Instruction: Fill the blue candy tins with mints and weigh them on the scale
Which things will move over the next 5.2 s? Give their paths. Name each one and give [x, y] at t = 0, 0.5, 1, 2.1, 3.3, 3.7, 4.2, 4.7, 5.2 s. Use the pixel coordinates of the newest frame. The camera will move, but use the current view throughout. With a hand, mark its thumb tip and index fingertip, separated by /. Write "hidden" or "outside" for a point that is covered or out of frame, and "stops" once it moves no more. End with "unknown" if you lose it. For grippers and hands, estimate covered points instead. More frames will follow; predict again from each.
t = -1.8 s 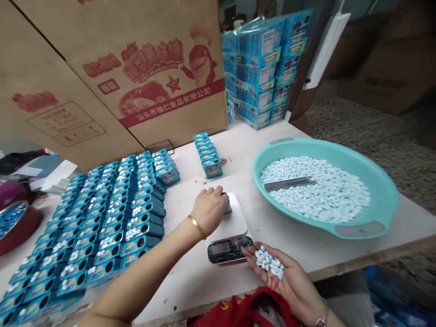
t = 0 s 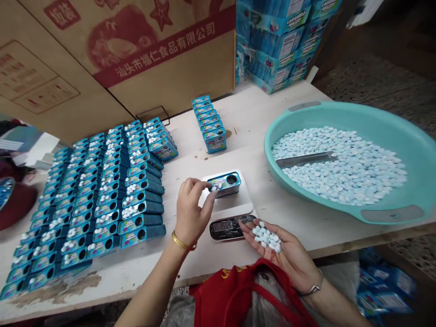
blue candy tin: [163, 148] [163, 148] [163, 148] [162, 145] [230, 187] [230, 187] [230, 184] [221, 151] [221, 156]
handful of white mints: [266, 237] [253, 225] [253, 224] [272, 215] [285, 243] [293, 257] [275, 237] [278, 221] [263, 198]
left hand: [214, 191]/[213, 188] [218, 188]/[218, 188] [229, 199]/[227, 180] [168, 147]/[165, 140] [279, 247]/[276, 237] [286, 251]/[285, 246] [255, 214]/[250, 188] [223, 152]/[222, 142] [177, 136]/[172, 128]
right hand: [260, 225]/[254, 220] [247, 211]/[241, 211] [247, 211]/[242, 208] [264, 207]/[261, 201] [274, 226]/[270, 221] [275, 234]/[268, 227] [268, 224]/[265, 219] [271, 210]/[268, 204] [259, 193]/[257, 185]

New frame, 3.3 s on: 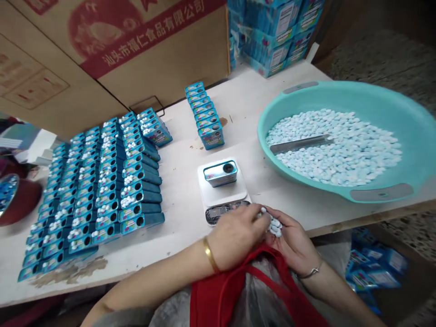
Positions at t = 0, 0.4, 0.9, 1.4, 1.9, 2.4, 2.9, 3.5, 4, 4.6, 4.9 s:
blue candy tin: [221, 174] [221, 174] [221, 172] [213, 140] [213, 145] stops
blue candy tin: [157, 132] [157, 132] [157, 132] [157, 132] [150, 129] [163, 150] [187, 195] [184, 198] [184, 198] [198, 192] [197, 195]
handful of white mints: [273, 224] [280, 237] [264, 220] [268, 205] [255, 184] [226, 194] [244, 216] [253, 247] [232, 238] [219, 206] [226, 206]
left hand: [265, 228]/[264, 219] [273, 232]/[273, 227] [242, 198]/[238, 173] [214, 140]/[213, 130] [168, 126]/[163, 118] [163, 149]/[161, 149] [195, 201]/[191, 195] [242, 248]/[244, 243] [208, 239]/[190, 221] [194, 201]/[199, 189] [199, 207]/[206, 201]
right hand: [263, 210]/[260, 205] [264, 217]/[258, 211] [258, 208]/[255, 203] [262, 195]/[259, 190] [251, 179]/[249, 172] [224, 186]/[220, 183] [239, 205]/[233, 202] [239, 229]/[235, 226] [226, 226]/[221, 222] [218, 191]/[214, 186] [221, 191]/[218, 187]

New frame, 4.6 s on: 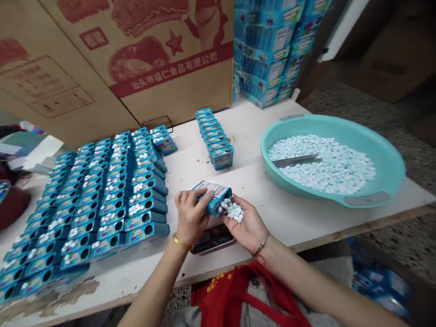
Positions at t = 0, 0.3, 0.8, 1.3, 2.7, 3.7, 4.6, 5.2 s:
blue candy tin: [213, 197] [212, 199] [198, 201] [204, 203] [213, 182] [224, 163] stops
blue candy tin: [164, 143] [164, 143] [164, 143] [164, 143] [164, 143] [163, 144] [199, 202] [199, 202]
handful of white mints: [233, 211] [239, 210] [244, 216] [259, 243] [246, 229] [252, 217] [262, 244] [264, 250]
left hand: [209, 206]/[214, 194] [214, 210]/[223, 203] [203, 209]/[192, 197] [255, 249]/[254, 237] [216, 187]/[214, 175] [169, 144]/[169, 144] [257, 249]/[255, 236] [259, 248]/[258, 247]
right hand: [231, 196]/[228, 191] [234, 196]/[232, 192] [241, 207]/[236, 203] [246, 229]/[240, 224] [238, 216]/[235, 216] [242, 207]/[241, 205] [250, 228]/[243, 223] [247, 231]/[244, 228]

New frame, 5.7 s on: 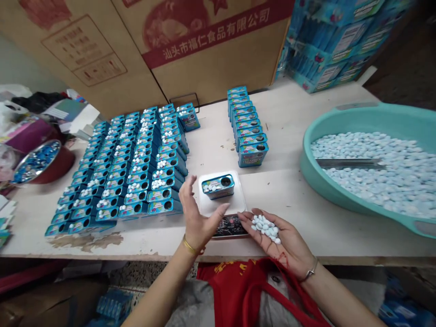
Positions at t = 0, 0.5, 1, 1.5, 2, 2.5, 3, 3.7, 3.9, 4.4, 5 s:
blue candy tin: [218, 186] [250, 176] [380, 106] [366, 113] [354, 113] [226, 179] [220, 186] [220, 186] [220, 186] [225, 192] [234, 172]
handful of white mints: [266, 228] [273, 196] [404, 139] [388, 143] [402, 158] [417, 173] [434, 191] [286, 201] [269, 197] [248, 208] [265, 205]
left hand: [229, 206]/[204, 181] [243, 183]/[256, 173] [370, 121]/[396, 119] [359, 124]/[382, 118] [340, 128]/[339, 115] [226, 189]/[219, 177] [209, 194]/[197, 170] [194, 196]/[194, 184] [203, 196]/[198, 181] [221, 198]/[223, 187] [239, 180]/[230, 166]
right hand: [260, 215]/[255, 210] [273, 176]/[270, 169] [413, 118]/[423, 111] [397, 118]/[403, 111] [393, 125]/[405, 113] [380, 171]/[382, 170] [401, 171]/[390, 165] [267, 193]/[265, 191] [249, 187]/[250, 189] [239, 186]/[239, 198] [253, 184]/[250, 192]

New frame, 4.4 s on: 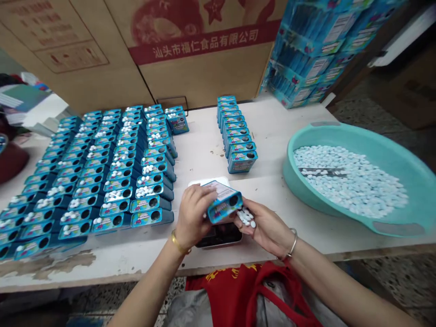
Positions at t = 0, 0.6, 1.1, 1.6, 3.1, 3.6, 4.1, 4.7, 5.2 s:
blue candy tin: [221, 202] [229, 181] [218, 187] [216, 193] [249, 167] [244, 168] [244, 168] [244, 168] hidden
blue candy tin: [178, 123] [178, 123] [178, 123] [178, 123] [178, 123] [175, 120] [179, 121] [218, 193] [213, 196]
handful of white mints: [246, 217] [261, 214] [270, 225] [269, 252] [276, 241] [273, 238] [271, 235] [274, 249] [278, 266]
left hand: [217, 208]/[220, 196] [234, 189]/[226, 174] [218, 197]/[211, 180] [261, 246]/[259, 236] [251, 174]/[254, 161] [187, 121]/[182, 112] [186, 123]/[183, 122] [226, 201]/[224, 191] [274, 267]/[270, 260]
right hand: [236, 195]/[236, 208] [250, 193]/[245, 200] [256, 204]/[247, 212] [259, 226]/[263, 258] [260, 220]/[252, 230] unknown

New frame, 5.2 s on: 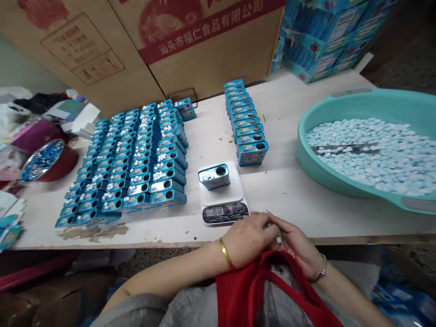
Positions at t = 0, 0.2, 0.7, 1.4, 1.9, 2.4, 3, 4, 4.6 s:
blue candy tin: [215, 177] [215, 177] [215, 177] [215, 177] [215, 177] [215, 177] [215, 177] [215, 177] [254, 159]
handful of white mints: [278, 238] [275, 243] [261, 219] [276, 236] [273, 237] [261, 218] [262, 218] [279, 226] [279, 219]
left hand: [274, 239]/[272, 234] [273, 242]/[267, 237] [228, 182]/[232, 183] [271, 233]/[272, 229] [266, 236]/[266, 230] [235, 189]/[239, 189] [221, 190]/[216, 171] [200, 174]/[200, 165] [258, 166]/[260, 151]
right hand: [262, 215]/[256, 216] [259, 222]/[262, 227] [253, 207]/[245, 206] [265, 210]/[250, 209] [262, 219]/[260, 219] [254, 205]/[245, 202] [255, 203]/[245, 202] [269, 211]/[268, 211] [269, 201]/[263, 206]

